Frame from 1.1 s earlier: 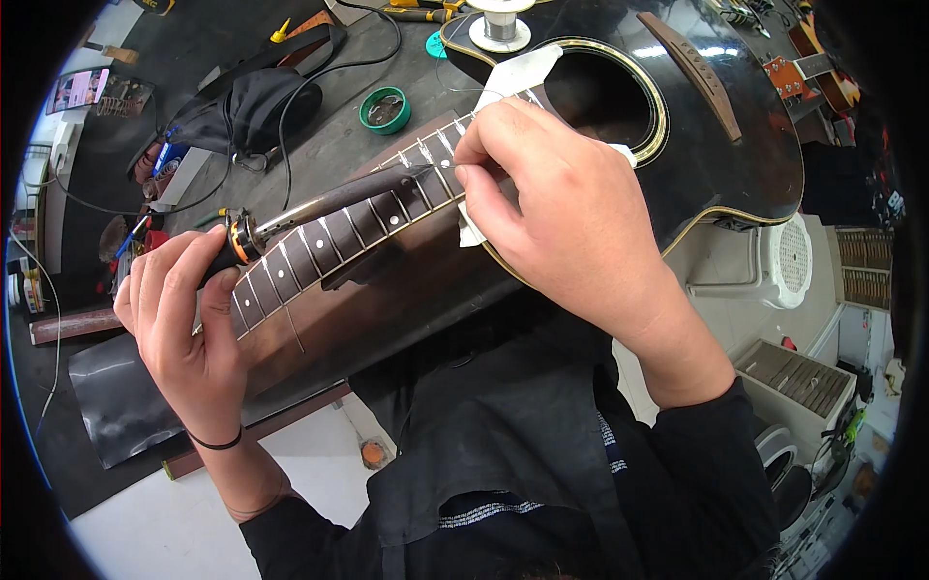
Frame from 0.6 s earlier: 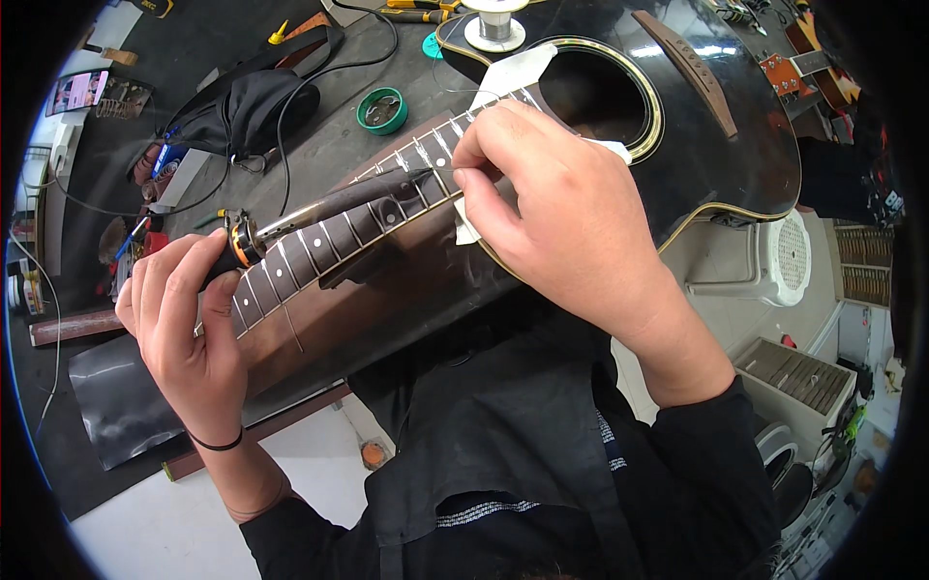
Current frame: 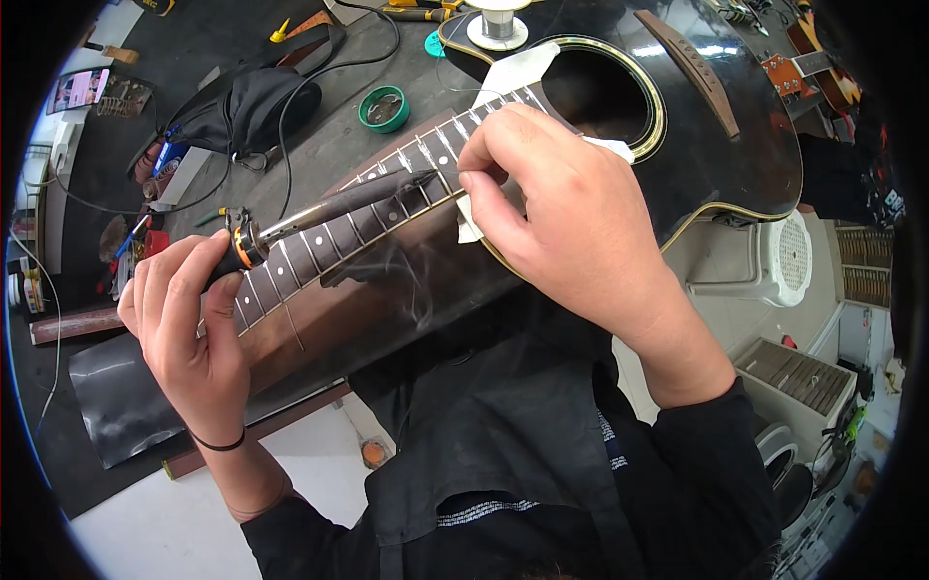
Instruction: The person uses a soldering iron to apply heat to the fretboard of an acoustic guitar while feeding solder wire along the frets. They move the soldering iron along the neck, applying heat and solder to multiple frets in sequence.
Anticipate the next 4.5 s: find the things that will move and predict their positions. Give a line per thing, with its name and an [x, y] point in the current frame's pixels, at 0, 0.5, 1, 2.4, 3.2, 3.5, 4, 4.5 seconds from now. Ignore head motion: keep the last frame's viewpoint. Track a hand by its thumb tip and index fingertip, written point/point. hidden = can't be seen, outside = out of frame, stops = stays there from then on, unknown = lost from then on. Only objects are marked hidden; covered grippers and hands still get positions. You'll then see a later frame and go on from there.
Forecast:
thin solder wire: [453, 173] [455, 176] [455, 181] [457, 190] stops
right hand: [478, 175]/[487, 166] [482, 180]/[490, 173] [479, 185]/[489, 172] [484, 197]/[494, 191] stops

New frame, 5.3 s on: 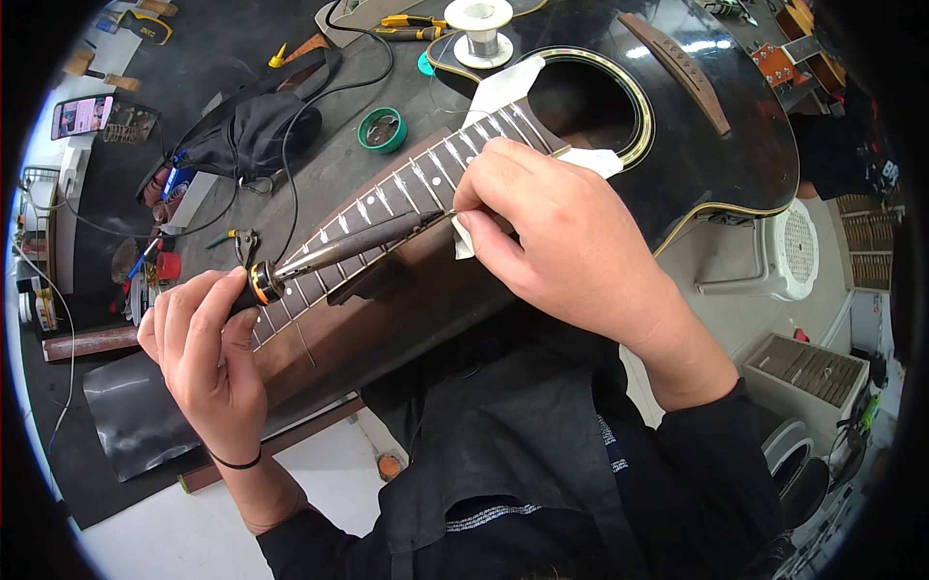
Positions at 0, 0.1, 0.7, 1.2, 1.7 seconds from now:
thin solder wire: [450, 212] [450, 212] [455, 209] [482, 196] hidden
right hand: [479, 215]/[485, 207] [479, 214]/[486, 208] [482, 210]/[488, 202] [537, 205]/[533, 183] [579, 290]/[558, 254]

